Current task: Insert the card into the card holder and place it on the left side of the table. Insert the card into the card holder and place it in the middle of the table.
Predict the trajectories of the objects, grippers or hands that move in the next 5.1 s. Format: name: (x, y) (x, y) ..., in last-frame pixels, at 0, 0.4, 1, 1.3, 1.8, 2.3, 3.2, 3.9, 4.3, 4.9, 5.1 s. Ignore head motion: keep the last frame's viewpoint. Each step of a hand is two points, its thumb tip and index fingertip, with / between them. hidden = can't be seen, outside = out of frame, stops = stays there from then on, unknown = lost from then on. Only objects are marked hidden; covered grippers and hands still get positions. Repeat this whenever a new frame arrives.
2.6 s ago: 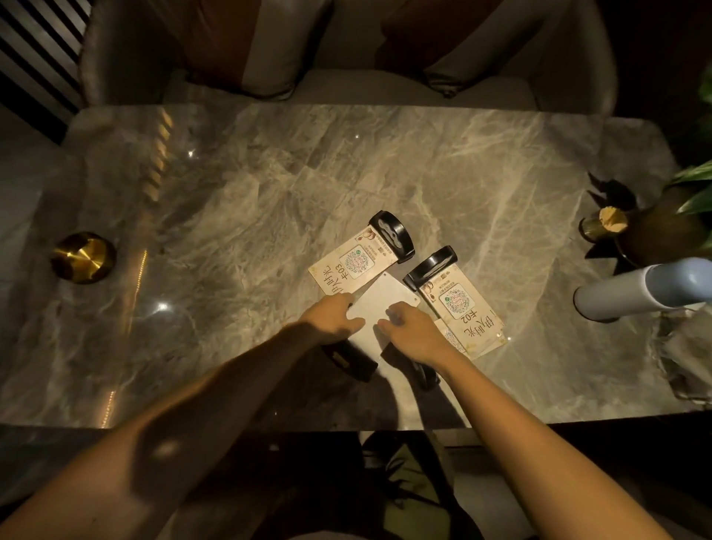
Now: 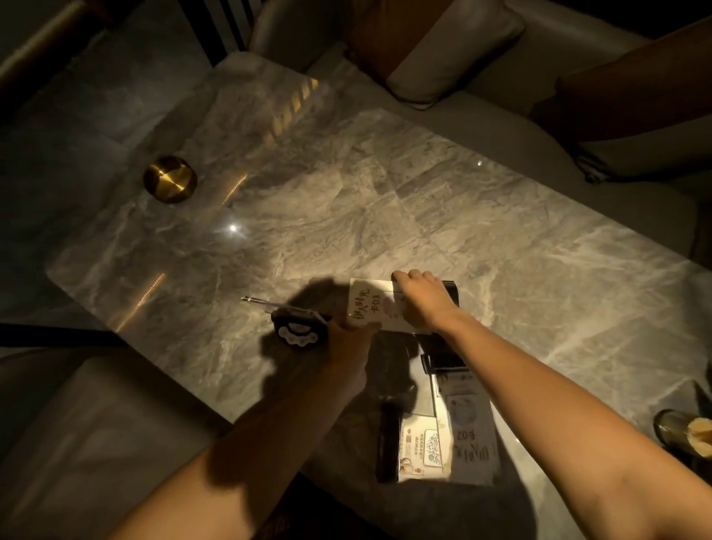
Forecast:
acrylic card holder with black base, card 03: (395, 306) (425, 292) (442, 287) stops
acrylic card holder with black base, card 02: (461, 412) (461, 412) (461, 412) (461, 412) (480, 429) (469, 419) (546, 373) (524, 363) (518, 360) stops
acrylic card holder with black base, card 09: (418, 448) (418, 448) (418, 448) (418, 448) (418, 448) (418, 448) (418, 448) (418, 448) (418, 448) (424, 442) (423, 432)
right hand: (407, 307)/(401, 284) (442, 285)/(438, 272) (463, 293)/(468, 286) (467, 307)/(468, 291) (506, 416)/(538, 396) (477, 461)/(498, 453) (559, 360)/(552, 348) (558, 389)/(581, 370) (485, 461)/(515, 455) (418, 477)/(427, 467) (436, 471)/(447, 466)

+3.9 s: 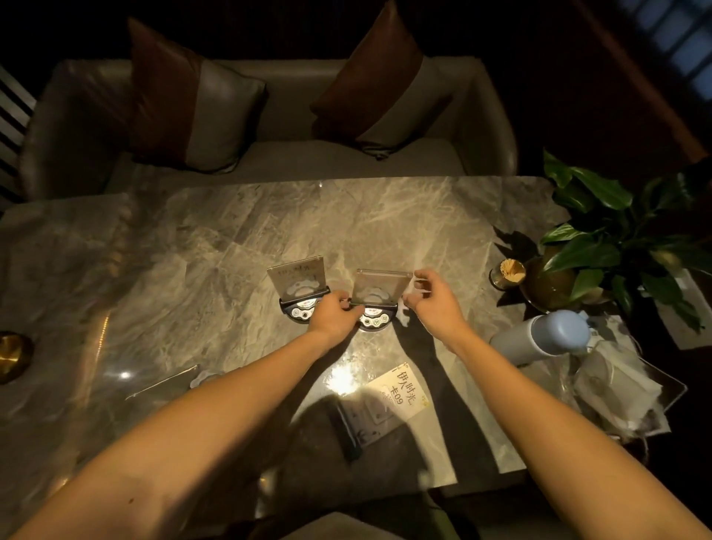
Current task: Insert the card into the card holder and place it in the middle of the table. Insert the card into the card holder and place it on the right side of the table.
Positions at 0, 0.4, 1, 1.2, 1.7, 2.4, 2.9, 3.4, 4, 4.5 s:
acrylic card holder with black base, card 02: (377, 298) (374, 299) (374, 299) (374, 299) (374, 299) (374, 299) (379, 299) (390, 294) (445, 223) (524, 126)
acrylic card holder with black base, card 09: (380, 409) (380, 409) (370, 410) (362, 402) (342, 362) (322, 373) (334, 371) stops
left hand: (364, 311)/(348, 310) (373, 379)/(359, 359) (343, 419)/(349, 392) (337, 404)/(340, 396) (320, 366)/(315, 365) (329, 338)/(326, 332) (375, 300)/(362, 279) (373, 290)/(371, 291) (432, 203)/(425, 197) (509, 116)/(503, 111)
right hand: (406, 300)/(414, 279) (400, 382)/(420, 364) (373, 433)/(375, 422) (378, 417)/(383, 407) (366, 369)/(367, 358) (369, 346)/(359, 346) (394, 300)/(404, 266) (409, 284)/(406, 281) (476, 197)/(471, 191) (552, 106)/(551, 100)

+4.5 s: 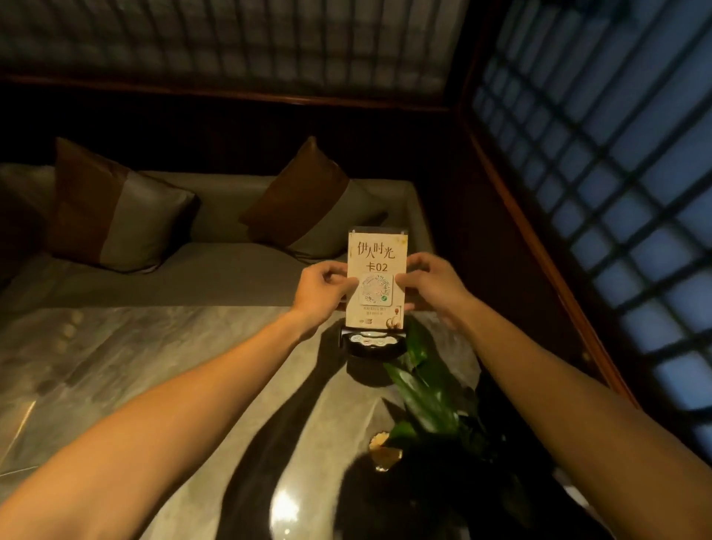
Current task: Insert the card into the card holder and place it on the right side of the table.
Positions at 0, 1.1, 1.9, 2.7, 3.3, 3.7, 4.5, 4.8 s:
acrylic card holder with black base, card 02: (375, 292) (433, 313) (432, 314) (442, 305) (447, 300) stops
left hand: (354, 282)/(351, 275) (426, 302)/(426, 296) (423, 301)/(422, 296) (379, 307)/(376, 295) (115, 419)/(126, 370) outside outside outside
right hand: (400, 276)/(399, 269) (465, 300)/(460, 290) (466, 302)/(459, 293) (446, 272)/(449, 262) (165, 405)/(215, 337) outside/(66, 489) outside outside/(133, 536)

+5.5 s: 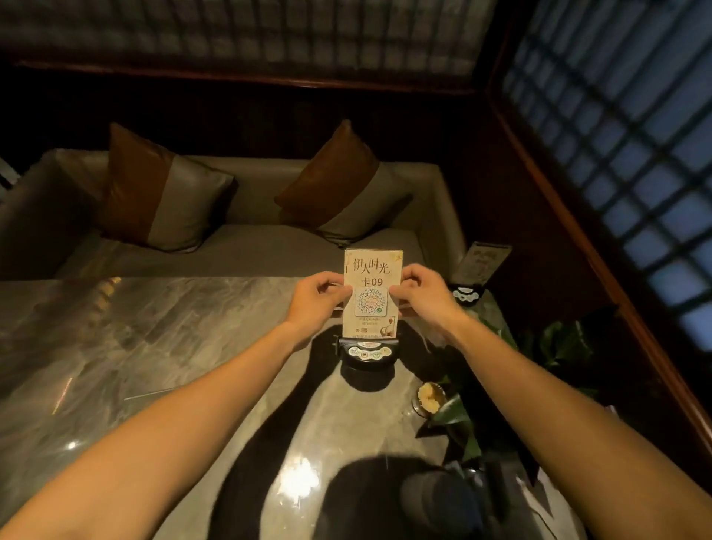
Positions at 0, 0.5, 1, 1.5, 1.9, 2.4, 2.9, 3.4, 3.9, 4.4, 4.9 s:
acrylic card holder with black base, card 03: (197, 405) (197, 405) (197, 405) (197, 405) (197, 405) (197, 405) (197, 405) (194, 403) (256, 320) (332, 276) (366, 269)
acrylic card holder with black base, card 09: (372, 306) (423, 270) (419, 277) (418, 279) (423, 272) (431, 267) stops
left hand: (353, 287)/(355, 283) (412, 249)/(411, 248) (410, 256)/(408, 254) (412, 265)/(406, 256) (373, 256)/(369, 247) (218, 282)/(198, 255) (164, 392)/(144, 359) (167, 397)/(168, 394) (228, 304)/(227, 304) (314, 261)/(312, 261) (351, 256)/(347, 255)
right hand: (397, 285)/(397, 280) (449, 251)/(446, 244) (449, 256)/(448, 257) (445, 267)/(445, 257) (433, 247)/(443, 236) (265, 290)/(292, 242) (175, 398)/(202, 334) (196, 390)/(189, 380) (261, 303)/(262, 292) (348, 260)/(347, 256) (381, 254)/(380, 250)

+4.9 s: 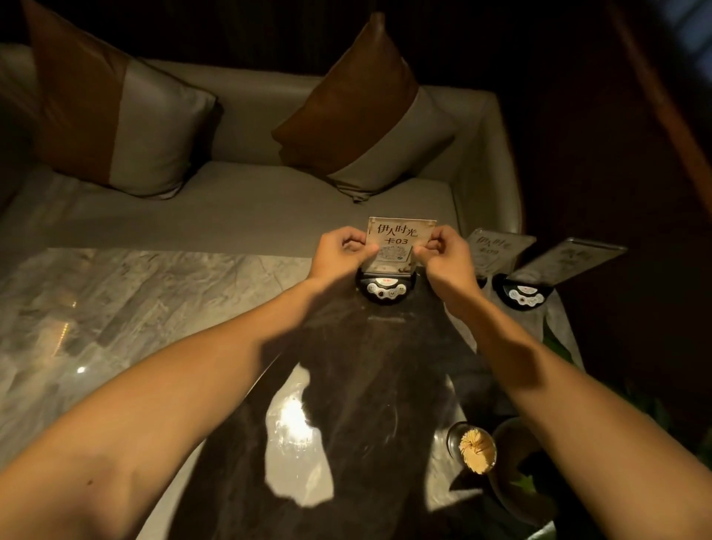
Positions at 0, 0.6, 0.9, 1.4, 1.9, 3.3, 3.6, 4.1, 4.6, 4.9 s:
acrylic card holder with black base, card 10: outside outside outside outside outside outside (178, 424) (286, 297) (315, 274) (317, 273)
left hand: (375, 249)/(369, 245) (379, 268)/(379, 261) (370, 267)/(369, 254) (217, 338)/(207, 289) outside outside (130, 401)/(138, 378) (257, 278)/(261, 271) (289, 258)/(291, 253) (300, 252)/(296, 242)
right hand: (421, 250)/(421, 244) (433, 268)/(433, 265) (427, 276)/(433, 265) (274, 336)/(303, 274) outside (69, 493)/(69, 474) (208, 385)/(207, 377) (313, 275)/(309, 276) (342, 259)/(339, 261) (347, 265)/(346, 249)

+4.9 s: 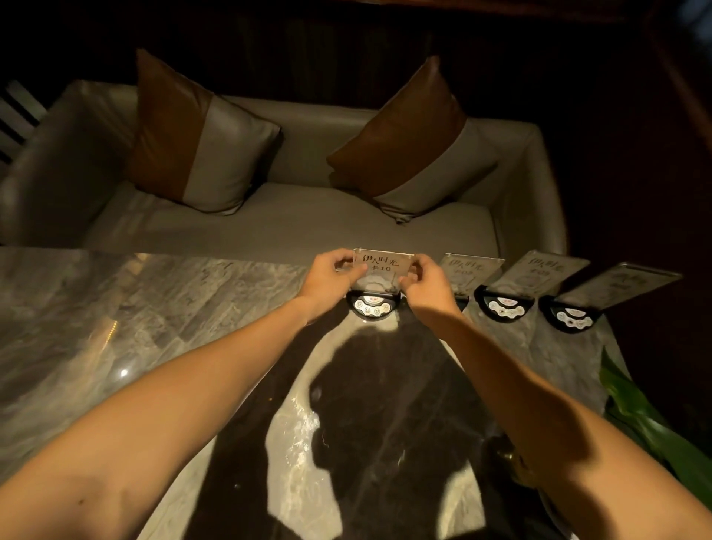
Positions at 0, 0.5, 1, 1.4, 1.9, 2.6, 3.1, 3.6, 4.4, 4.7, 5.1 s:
acrylic card holder with black base, card 02: (601, 294) (601, 294) (579, 297) (574, 298) (579, 297) (584, 296) (591, 295) (597, 296) (607, 297) (608, 298) (614, 298)
acrylic card holder with black base, card 09: (525, 285) (525, 285) (525, 285) (534, 290) (549, 288) (549, 287) (551, 286) (552, 287) (552, 287) (552, 289) (563, 288)
left hand: (368, 264)/(363, 255) (532, 237)/(510, 204) (582, 275)/(580, 236) (567, 269)/(567, 262) (582, 268)/(581, 265) (579, 267)/(579, 255) (579, 266)/(579, 257) (577, 266)/(578, 254) (574, 270)/(577, 257) (575, 274)/(578, 256) (569, 277)/(577, 241)
right hand: (408, 278)/(406, 264) (553, 242)/(547, 228) (651, 286)/(645, 247) (644, 283)/(631, 271) (647, 282)/(631, 271) (646, 280)/(629, 268) (643, 280)/(629, 267) (647, 278)/(633, 267) (648, 280)/(633, 268) (643, 285)/(630, 272) (638, 288)/(638, 250)

